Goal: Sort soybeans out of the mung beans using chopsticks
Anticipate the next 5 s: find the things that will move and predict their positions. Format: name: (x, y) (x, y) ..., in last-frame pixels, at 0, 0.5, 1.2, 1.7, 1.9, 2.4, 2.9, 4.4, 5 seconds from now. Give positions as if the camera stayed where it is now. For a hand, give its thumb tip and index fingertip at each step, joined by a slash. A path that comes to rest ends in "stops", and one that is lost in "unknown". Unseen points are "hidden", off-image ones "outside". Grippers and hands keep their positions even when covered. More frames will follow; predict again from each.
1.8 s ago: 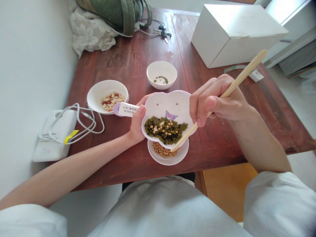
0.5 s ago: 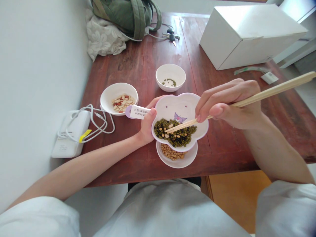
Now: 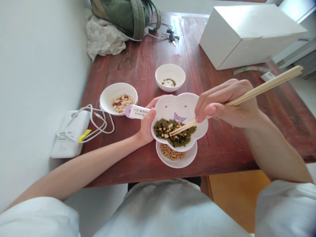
pair of wooden chopsticks: (236, 102) (230, 104) (245, 93) (229, 103) (229, 103) (235, 96) (230, 100) stops
right hand: (199, 114)/(197, 125) (204, 116)/(198, 127) (210, 101)/(207, 117) (199, 112)/(200, 126) (200, 113)/(201, 127) (203, 105)/(205, 122) (201, 109)/(203, 126) (202, 114)/(203, 126) (207, 113)/(205, 126)

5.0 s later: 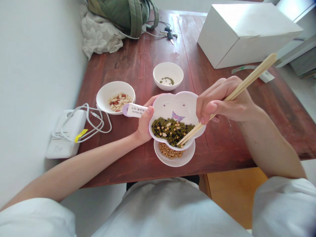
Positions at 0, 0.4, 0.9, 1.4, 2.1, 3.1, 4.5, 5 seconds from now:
pair of wooden chopsticks: (228, 100) (232, 98) (230, 101) (228, 101) (248, 86) (228, 96) (239, 93) (233, 92)
right hand: (205, 111)/(203, 125) (208, 113)/(206, 126) (208, 116)/(203, 126) (206, 115)/(203, 126) (230, 92)/(215, 110) (207, 109)/(204, 119) (223, 106)/(213, 119) (207, 105)/(207, 115)

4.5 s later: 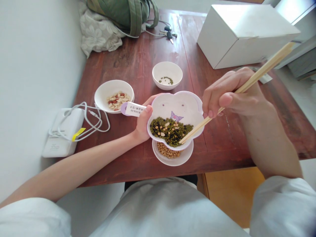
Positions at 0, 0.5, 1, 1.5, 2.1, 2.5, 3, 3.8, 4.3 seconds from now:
pair of wooden chopsticks: (236, 93) (231, 91) (225, 95) (224, 96) (224, 99) (227, 95) (224, 98) (225, 99) (227, 98)
right hand: (220, 105)/(211, 118) (205, 104)/(205, 115) (205, 108)/(203, 118) (205, 110)/(202, 119) (207, 112)/(204, 122) (205, 109)/(203, 118) (202, 112)/(201, 121) (208, 115)/(205, 122) (213, 108)/(206, 118)

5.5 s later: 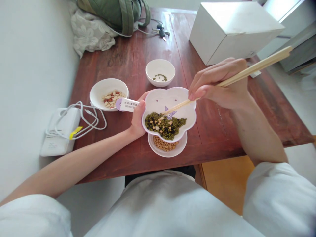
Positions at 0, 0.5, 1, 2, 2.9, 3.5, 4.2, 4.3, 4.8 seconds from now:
pair of wooden chopsticks: (225, 84) (210, 92) (232, 81) (222, 91) (218, 91) (213, 94) stops
right hand: (188, 98)/(190, 104) (184, 110)/(184, 111) (192, 100)/(199, 104) (199, 117)/(200, 117) (200, 114)/(198, 115) (195, 120)/(195, 119) (190, 114)/(190, 115) (190, 113)/(190, 115) (193, 116)/(193, 118)

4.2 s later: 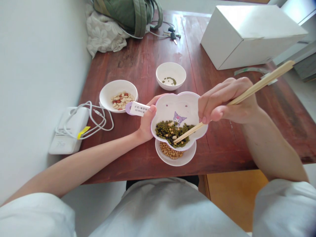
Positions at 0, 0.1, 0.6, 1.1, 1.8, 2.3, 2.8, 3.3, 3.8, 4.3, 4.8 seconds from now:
pair of wooden chopsticks: (234, 103) (233, 103) (235, 104) (239, 102) (238, 101) (240, 100) (236, 103) (242, 97) (235, 102) (235, 103) (246, 96)
right hand: (208, 124)/(205, 124) (208, 123)/(204, 124) (211, 126)/(208, 127) (212, 123)/(210, 126) (209, 123)/(208, 125) (212, 123)/(209, 124) (214, 127)/(210, 127) (211, 118)/(210, 121) (209, 124)/(208, 125) (214, 122)/(208, 126) (226, 113)/(216, 121)

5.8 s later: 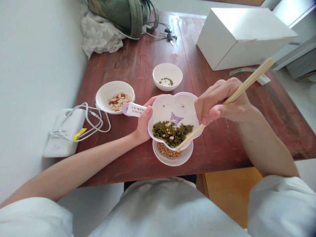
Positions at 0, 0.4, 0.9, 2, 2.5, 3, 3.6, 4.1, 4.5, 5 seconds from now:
pair of wooden chopsticks: (227, 103) (231, 96) (226, 99) (222, 103) (219, 105) (222, 101) (219, 105) (231, 94) (222, 100) (218, 104)
right hand: (209, 120)/(206, 124) (210, 109)/(203, 115) (202, 113)/(196, 115) (192, 120)/(194, 121) (196, 118)/(195, 124) (198, 113)/(197, 121) (194, 119)/(196, 125) (197, 104)/(200, 114) (191, 111)/(195, 120) (190, 116)/(194, 123)

